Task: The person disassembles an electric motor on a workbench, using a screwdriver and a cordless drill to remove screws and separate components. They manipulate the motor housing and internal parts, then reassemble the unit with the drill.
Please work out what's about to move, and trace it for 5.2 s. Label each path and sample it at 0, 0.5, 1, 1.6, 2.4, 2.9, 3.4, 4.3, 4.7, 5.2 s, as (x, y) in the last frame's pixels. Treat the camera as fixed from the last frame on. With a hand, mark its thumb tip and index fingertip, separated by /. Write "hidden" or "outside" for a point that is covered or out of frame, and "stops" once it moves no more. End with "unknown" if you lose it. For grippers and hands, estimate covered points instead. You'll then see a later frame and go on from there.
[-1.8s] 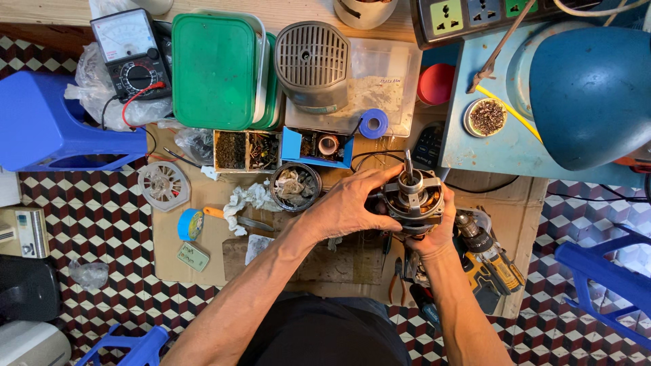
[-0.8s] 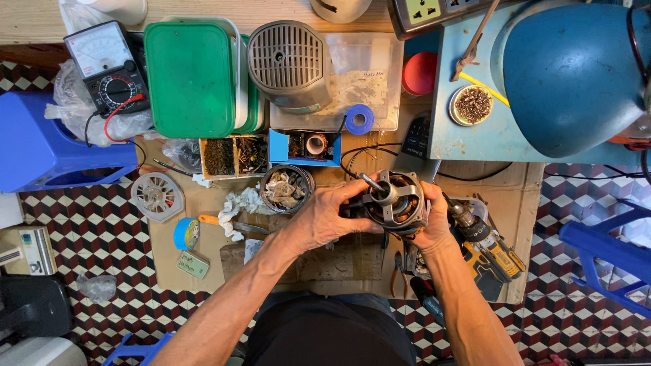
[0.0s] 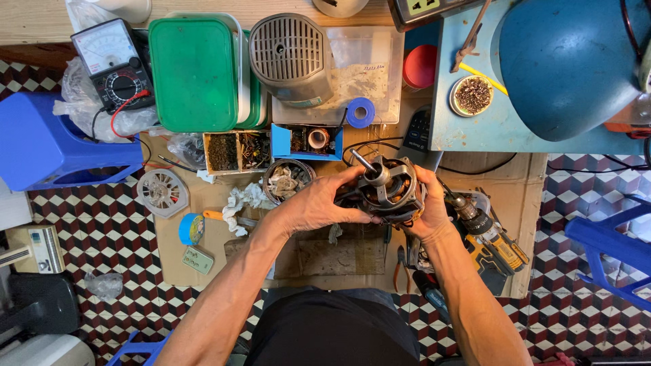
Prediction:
electric fan motor: (389, 189) (386, 188) (381, 183) (371, 180) (360, 183) (358, 183) (356, 185) (389, 191) (390, 192) (397, 199)
left hand: (370, 226)/(372, 170) (370, 214)/(375, 176) (377, 165)/(368, 149) (370, 156)/(356, 148) (358, 162)/(348, 150) (352, 159)/(346, 150) (351, 161)/(344, 151) (395, 219)/(384, 151) (394, 224)/(388, 153) (409, 235)/(402, 160)
right hand: (416, 165)/(391, 168) (413, 164)/(381, 168) (405, 161)/(378, 162) (389, 158)/(366, 160) (380, 163)/(359, 165) (377, 162)/(358, 167) (376, 161)/(357, 166) (417, 162)/(386, 164) (417, 163)/(387, 165) (424, 169)/(395, 170)

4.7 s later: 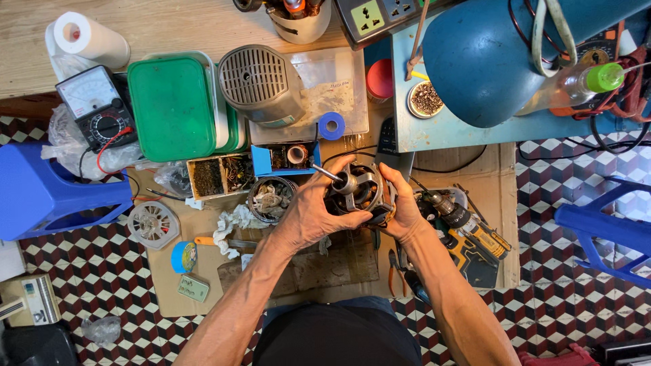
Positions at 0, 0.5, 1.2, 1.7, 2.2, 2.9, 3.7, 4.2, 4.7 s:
electric fan motor: (361, 193) (369, 199) (383, 204) (384, 208) (383, 206) (381, 214) (364, 221) (360, 235) (349, 247)
left hand: (366, 222)/(352, 158) (381, 230)/(365, 162) (378, 236)/(376, 171) (374, 238)/(353, 175) (354, 245)/(350, 233) (359, 235)/(369, 219) (348, 234)/(344, 218) (321, 236)/(338, 220) (324, 236)/(336, 223)
right hand: (384, 164)/(358, 170) (394, 170)/(367, 174) (407, 173)/(380, 175) (411, 169)/(374, 171) (409, 175)/(360, 183) (407, 183)/(354, 192) (363, 271)/(382, 201) (340, 259)/(363, 211) (327, 274)/(342, 221)

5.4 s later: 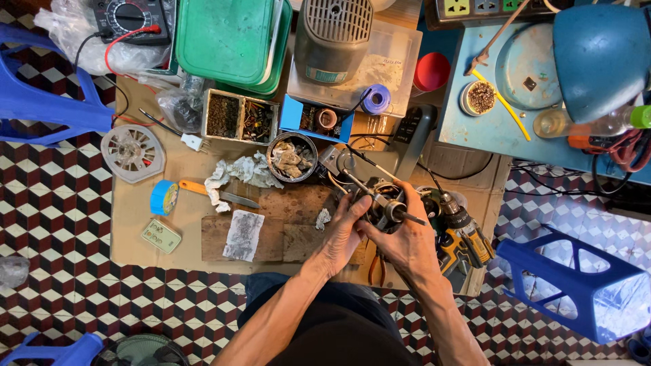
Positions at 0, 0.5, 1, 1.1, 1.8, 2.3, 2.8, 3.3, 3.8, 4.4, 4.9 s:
electric fan motor: (384, 206) (386, 208) (378, 201) (373, 197) (353, 180) (355, 187) (385, 216) (384, 215) (381, 218) (334, 197) (333, 191)
orange-handled pliers: (376, 264) (376, 264) (376, 264) (376, 264) (377, 284) (402, 251) (435, 254) (419, 234) (417, 230) (364, 242) (349, 233)
left hand: (366, 200)/(368, 192) (378, 198)/(379, 193) (368, 184)/(381, 194) (358, 178)/(377, 191) (319, 160)/(369, 178) (325, 168)/(367, 185) (380, 207)/(385, 202) (379, 207)/(381, 199) (374, 209)/(378, 204) (310, 189)/(352, 194) (304, 186)/(355, 188)
right hand: (362, 229)/(396, 183) (375, 238)/(420, 186) (380, 269)/(401, 263) (382, 265)/(399, 261) (403, 288)/(377, 276) (406, 273)/(409, 248) (438, 276)/(458, 250) (421, 260)/(441, 234) (431, 240)/(441, 220) (372, 254)/(378, 237) (356, 262)/(372, 236)

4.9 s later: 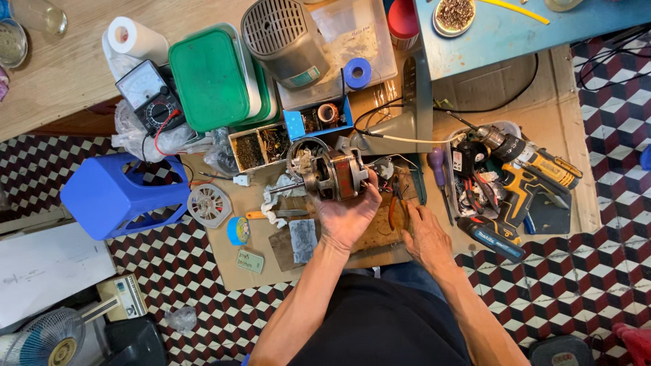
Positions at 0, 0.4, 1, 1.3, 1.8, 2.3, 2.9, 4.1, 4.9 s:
electric fan motor: (337, 175) (341, 185) (344, 201) (351, 201) (330, 192) (328, 192) (328, 201) (322, 199) (320, 198)
long metal screw: hidden hidden hidden hidden hidden (338, 172) (333, 185) (334, 179) hidden
left hand: (306, 181)/(358, 164) (312, 186)/(358, 177) (320, 204)/(354, 195) (328, 202)/(356, 190) (304, 204)/(348, 177) (303, 196)/(339, 178) (301, 203)/(343, 189) (299, 197)/(337, 187) (289, 199)/(341, 189)
right hand: (404, 234)/(412, 203) (409, 220)/(421, 194) (385, 110)/(379, 106) (379, 113)/(375, 113) (367, 115)/(368, 109) (344, 176)/(342, 170) (338, 192)/(335, 184) (340, 183)/(342, 161) (511, 190)/(554, 193)

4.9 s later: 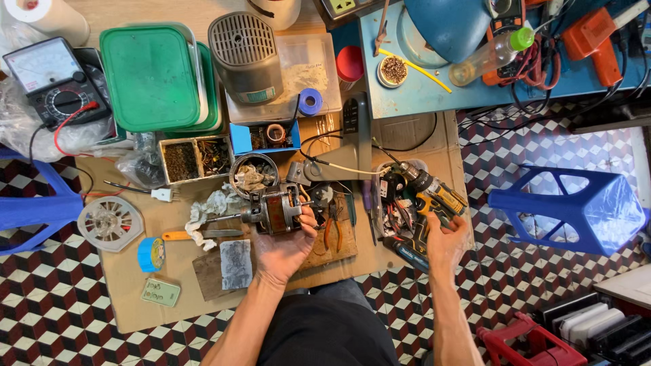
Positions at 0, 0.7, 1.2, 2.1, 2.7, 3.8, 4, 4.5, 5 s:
yellow and black cordless drill: (433, 198) (452, 207) (418, 224) (400, 213) (401, 197) (398, 197) (397, 198) (397, 198) (399, 203)
left hand: (246, 211)/(299, 204) (261, 210)/(303, 202) (251, 212)/(291, 203) (248, 210)/(290, 200) (254, 208)/(291, 206) (257, 207)/(294, 207) (256, 207)/(294, 206) (260, 208)/(295, 209) (254, 209)/(296, 210)
right hand: (431, 212)/(457, 216) (426, 224)/(435, 221) (416, 237)/(401, 221) (400, 227)/(379, 219) (409, 208)/(383, 207) (406, 206)/(380, 205) (404, 207)/(379, 206) (405, 206)/(382, 207) (405, 217)/(381, 212)

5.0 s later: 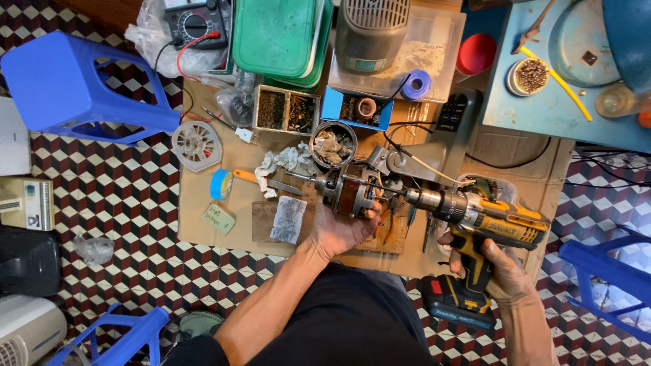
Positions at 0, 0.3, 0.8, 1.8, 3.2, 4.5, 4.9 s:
electric fan motor: (351, 192) (359, 193) (358, 192) (372, 179) (323, 142) (331, 141) (339, 140)
yellow and black cordless drill: (485, 227) (563, 270) (510, 233) (498, 230) stops
left hand: (329, 179)/(370, 194) (333, 184)/(376, 198) (326, 179)/(376, 191) (349, 174)/(394, 176) (312, 132)/(343, 148) (312, 135)/(349, 148) (316, 151)/(343, 167)
right hand: (487, 243)/(457, 226) (568, 286)/(534, 254) (515, 233)/(486, 222) (366, 211)/(378, 148) (307, 153)/(322, 97) (321, 98)/(333, 100) (428, 176)/(424, 169)

